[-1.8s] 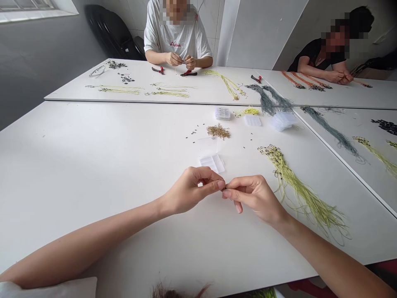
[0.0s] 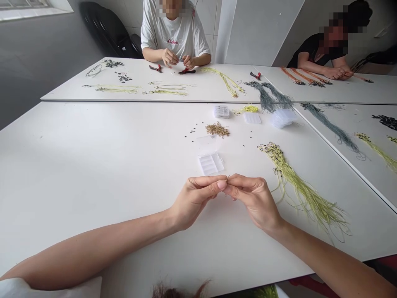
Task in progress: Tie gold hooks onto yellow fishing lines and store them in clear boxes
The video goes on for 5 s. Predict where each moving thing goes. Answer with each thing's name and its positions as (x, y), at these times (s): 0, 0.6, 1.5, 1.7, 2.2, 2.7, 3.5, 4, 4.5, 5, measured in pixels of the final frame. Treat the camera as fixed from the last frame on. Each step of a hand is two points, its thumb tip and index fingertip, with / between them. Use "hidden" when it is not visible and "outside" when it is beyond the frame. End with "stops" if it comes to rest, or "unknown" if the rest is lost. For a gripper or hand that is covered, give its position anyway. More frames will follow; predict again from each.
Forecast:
yellow fishing line with gold hooks: (227, 180) (230, 176) (228, 178) (228, 179) (228, 179) (228, 178) (228, 178) (229, 177) (241, 171) (224, 187)
left hand: (226, 184)/(232, 186) (223, 180)/(228, 182) (230, 188)/(230, 202) (229, 189)/(231, 203) (229, 189)/(231, 204) (228, 190)/(231, 204) (226, 185)/(222, 203) (227, 185)/(227, 204) (226, 184)/(225, 197) (222, 181)/(227, 186)
right hand: (224, 189)/(223, 191) (230, 184)/(229, 187) (230, 183)/(226, 186) (231, 183)/(226, 187) (229, 183)/(227, 188) (229, 184)/(227, 189) (230, 183)/(224, 183) (230, 182)/(227, 185) (242, 168)/(241, 169) (226, 189)/(222, 190)

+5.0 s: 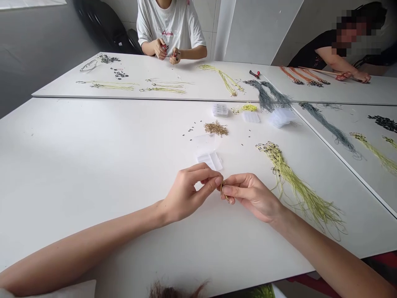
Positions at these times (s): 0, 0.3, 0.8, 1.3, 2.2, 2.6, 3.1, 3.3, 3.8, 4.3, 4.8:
yellow fishing line with gold hooks: (222, 187) (226, 184) (228, 178) (227, 179) (224, 187) (224, 185) (223, 183) (224, 183) (223, 182) (224, 182) (225, 179)
left hand: (220, 181)/(225, 187) (214, 172)/(217, 174) (224, 184)/(229, 189) (227, 187)/(230, 196) (222, 180)/(223, 189) (223, 179)/(226, 189) (223, 178)/(228, 187) (223, 178)/(229, 190) (223, 177)/(229, 190) (224, 179)/(232, 184) (223, 181)/(231, 181)
right hand: (224, 190)/(220, 191) (226, 186)/(224, 189) (230, 178)/(227, 181) (228, 180)/(228, 186) (223, 187)/(222, 191) (225, 185)/(224, 190) (225, 183)/(224, 188) (225, 184)/(223, 188) (224, 185)/(222, 189) (226, 183)/(224, 187) (226, 182)/(225, 187)

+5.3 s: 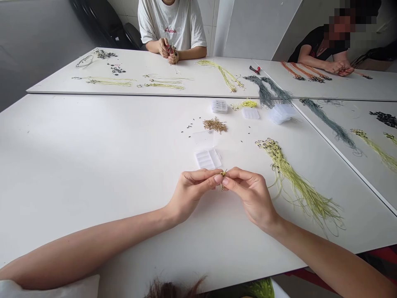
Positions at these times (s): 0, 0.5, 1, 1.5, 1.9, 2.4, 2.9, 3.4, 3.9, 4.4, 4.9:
yellow fishing line with gold hooks: (223, 175) (228, 173) (226, 173) (224, 173) (226, 172) (226, 172) (225, 180) (221, 184) (222, 194) (223, 201) (227, 194)
left hand: (221, 180)/(226, 178) (223, 178)/(229, 186) (227, 183)/(229, 195) (223, 180)/(226, 195) (224, 183)/(229, 195) (225, 183)/(230, 194) (219, 181)/(219, 180) (216, 189)/(228, 179) (220, 195)/(230, 195) (223, 206)/(226, 211) (217, 189)/(225, 195)
right hand: (224, 179)/(222, 184) (229, 176)/(230, 182) (227, 176)/(227, 182) (228, 177)/(224, 184) (227, 176)/(223, 182) (227, 175)/(225, 182) (227, 181)/(227, 188) (226, 188)/(222, 188) (225, 195)/(236, 184) (223, 209)/(229, 192) (224, 181)/(221, 205)

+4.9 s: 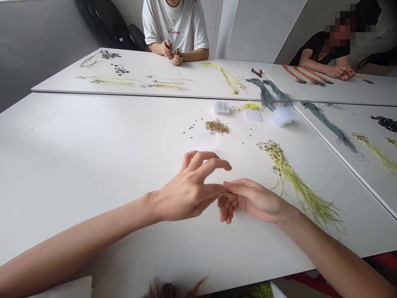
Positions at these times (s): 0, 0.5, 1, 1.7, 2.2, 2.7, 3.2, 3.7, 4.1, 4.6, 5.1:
yellow fishing line with gold hooks: (228, 195) (222, 192) (218, 189) (216, 185) (213, 181) (214, 175) (213, 172) hidden hidden hidden hidden
clear compartment box with hinged lid: (208, 147) (208, 147) (208, 147) (208, 147) (212, 164) (214, 176) (214, 171) (217, 167) stops
left hand: (219, 190)/(226, 196) (218, 189)/(224, 197) (213, 188)/(217, 196) (214, 184)/(213, 193) (210, 182)/(210, 189) (211, 174)/(210, 182) (210, 172)/(210, 180) (213, 169)/(213, 176) (214, 167)/(213, 176) stops
right hand: (226, 182)/(222, 205) (223, 187)/(225, 202) (222, 192)/(219, 198) (222, 188)/(219, 195) (219, 185)/(214, 189) (220, 177)/(214, 179) (217, 180)/(213, 175) (221, 180)/(215, 175) stops

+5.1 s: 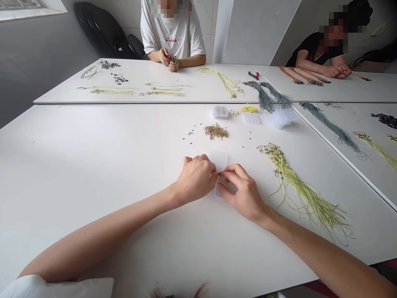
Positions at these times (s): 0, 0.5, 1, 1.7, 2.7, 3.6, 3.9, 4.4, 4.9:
left hand: (216, 172)/(216, 181) (214, 175)/(213, 186) (214, 176)/(213, 186) (213, 176)/(214, 182) (210, 167)/(216, 169) (212, 192)/(213, 182) (212, 192)/(213, 182) (214, 192)/(212, 181) (207, 178)/(210, 173)
right hand: (223, 184)/(217, 178) (224, 180)/(219, 183) stops

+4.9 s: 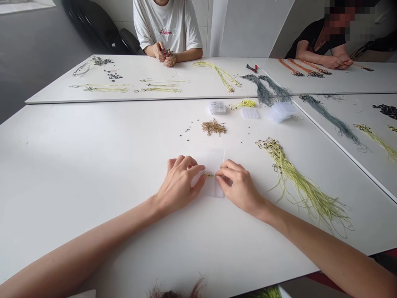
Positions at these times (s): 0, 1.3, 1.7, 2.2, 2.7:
left hand: (204, 176)/(207, 170) (212, 185)/(215, 181) (212, 186)/(216, 179) stops

